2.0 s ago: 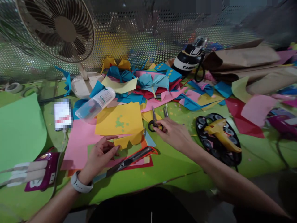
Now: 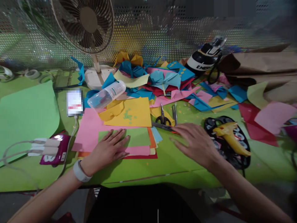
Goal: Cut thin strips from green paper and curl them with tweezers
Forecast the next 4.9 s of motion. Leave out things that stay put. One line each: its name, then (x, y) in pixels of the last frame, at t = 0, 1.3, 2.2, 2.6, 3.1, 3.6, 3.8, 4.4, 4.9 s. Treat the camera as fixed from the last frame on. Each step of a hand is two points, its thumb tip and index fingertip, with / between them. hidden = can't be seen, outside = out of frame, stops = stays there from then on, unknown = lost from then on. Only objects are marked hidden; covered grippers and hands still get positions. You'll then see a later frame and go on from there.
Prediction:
small green paper rectangle: (128, 138) (127, 135) (122, 138) (124, 136) (124, 136) (125, 137) (125, 137) stops
left hand: (127, 154)/(131, 138) (118, 145)/(116, 147) (136, 167)/(137, 145) (140, 172)/(137, 142) (140, 171)/(139, 142) (140, 171)/(138, 142) (140, 171)/(138, 143) (140, 170)/(138, 142) (142, 172)/(135, 142)
right hand: (172, 139)/(169, 130) (140, 142)/(142, 143) (141, 142)/(143, 144) (143, 141)/(145, 143) (143, 140)/(146, 142) (148, 137)/(153, 140) (143, 150)/(142, 138) (146, 162)/(146, 139) (138, 167)/(135, 141)

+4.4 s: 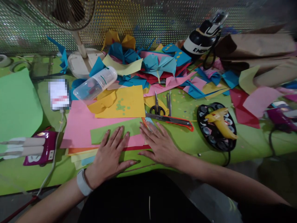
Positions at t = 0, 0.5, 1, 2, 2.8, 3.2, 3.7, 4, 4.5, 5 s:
orange and black utility knife: (171, 120) (171, 120) (171, 120) (171, 120) (171, 120) (171, 120) (171, 120) (171, 120) (167, 120) (155, 128)
small green paper rectangle: (116, 131) (116, 132) (116, 133) (118, 131) (121, 131) (118, 132) (116, 133) (110, 131) (109, 129) (107, 130)
left hand: (134, 162)/(131, 135) (136, 164)/(129, 135) (119, 168)/(101, 138) (123, 141)/(117, 149) (127, 139)/(117, 149) (121, 141)/(110, 152) (87, 150)/(79, 165) (115, 153)/(115, 140) (127, 159)/(127, 134) (135, 159)/(136, 132)
right hand: (139, 153)/(139, 131) (132, 159)/(128, 134) (133, 160)/(128, 134) (120, 143)/(133, 143) (145, 132)/(157, 132) (129, 140)/(140, 138) (129, 139)/(141, 139) (122, 133)/(131, 136) (165, 122)/(163, 117) (155, 131)/(149, 124)

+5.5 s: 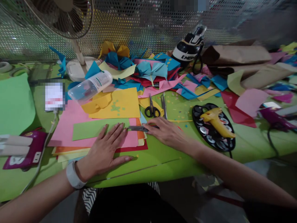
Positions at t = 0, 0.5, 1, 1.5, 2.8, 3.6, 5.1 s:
orange and black utility knife: (149, 129) (149, 130) (147, 131) (145, 131) (143, 132) (139, 133) (135, 133)
right hand: (150, 132)/(144, 125) (153, 131)/(143, 127) (150, 134)/(139, 130) (149, 134)/(137, 131) (145, 135)/(136, 130) (141, 137)/(132, 132) (137, 137)/(128, 131)

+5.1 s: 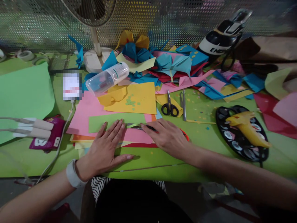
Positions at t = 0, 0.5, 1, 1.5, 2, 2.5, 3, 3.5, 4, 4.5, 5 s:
orange and black utility knife: (150, 128) (148, 128) (149, 129) (147, 130) (147, 130) (145, 131) (147, 129) (144, 130) (141, 130) (140, 131) (138, 132)
right hand: (151, 133)/(142, 126) (150, 133)/(141, 126) (150, 134)/(141, 127) (148, 134)/(139, 127) (148, 134)/(139, 128) (146, 134)/(138, 128) (148, 133)/(139, 128) (147, 135)/(137, 129) (143, 136)/(135, 132) (144, 137)/(134, 131) (141, 137)/(132, 131)

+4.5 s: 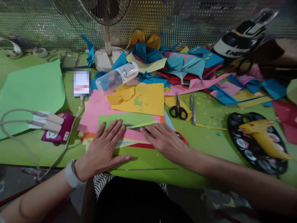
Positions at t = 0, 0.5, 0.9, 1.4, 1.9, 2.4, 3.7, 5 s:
orange and black utility knife: (147, 131) (144, 131) (142, 132) (141, 133) (137, 134) (134, 135) (127, 136) (119, 136)
small green paper rectangle: (126, 120) (125, 120) (125, 121) (124, 121) (123, 122) (123, 123) (119, 124) (118, 124)
left hand: (130, 158)/(129, 127) (130, 158)/(128, 126) (130, 159)/(127, 126) (120, 160)/(118, 127) (121, 162)/(118, 128) (119, 161)/(116, 128) (110, 162)/(106, 127) (108, 164)/(104, 129)
right hand: (151, 137)/(141, 130) (147, 137)/(138, 130) (144, 137)/(136, 130) (144, 138)/(135, 131) (140, 139)/(131, 132) (138, 140)/(129, 133) (131, 141)/(122, 134) (123, 139)/(116, 134)

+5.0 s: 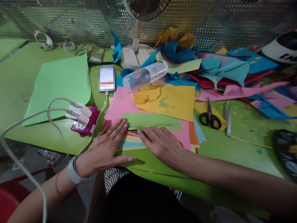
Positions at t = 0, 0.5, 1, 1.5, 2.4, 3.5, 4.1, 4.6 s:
orange and black utility knife: (144, 134) (143, 134) (153, 137) (225, 138) (260, 127) stops
black-handled scissors: (210, 116) (210, 116) (210, 116) (210, 116) (210, 109) (207, 108) (190, 117) (189, 117)
small green paper rectangle: (151, 121) (151, 121) (152, 122) (168, 118) (170, 111) stops
thin green paper strip: (148, 127) (148, 127) (148, 127) (146, 126) (142, 124) (141, 122) (158, 110) (158, 114)
left hand: (133, 161)/(131, 125) (133, 161)/(131, 125) (130, 154)/(131, 123) (166, 124)/(163, 118) (173, 106)/(168, 106) (180, 97)/(174, 104) (172, 99)/(169, 104) (171, 100)/(169, 104)
right hand: (148, 138)/(140, 131) (147, 139)/(139, 133) (152, 141)/(143, 136) (203, 146)/(185, 139) (215, 116)/(220, 121) (212, 109)/(209, 117) (193, 116)/(190, 123) (192, 118)/(188, 124)

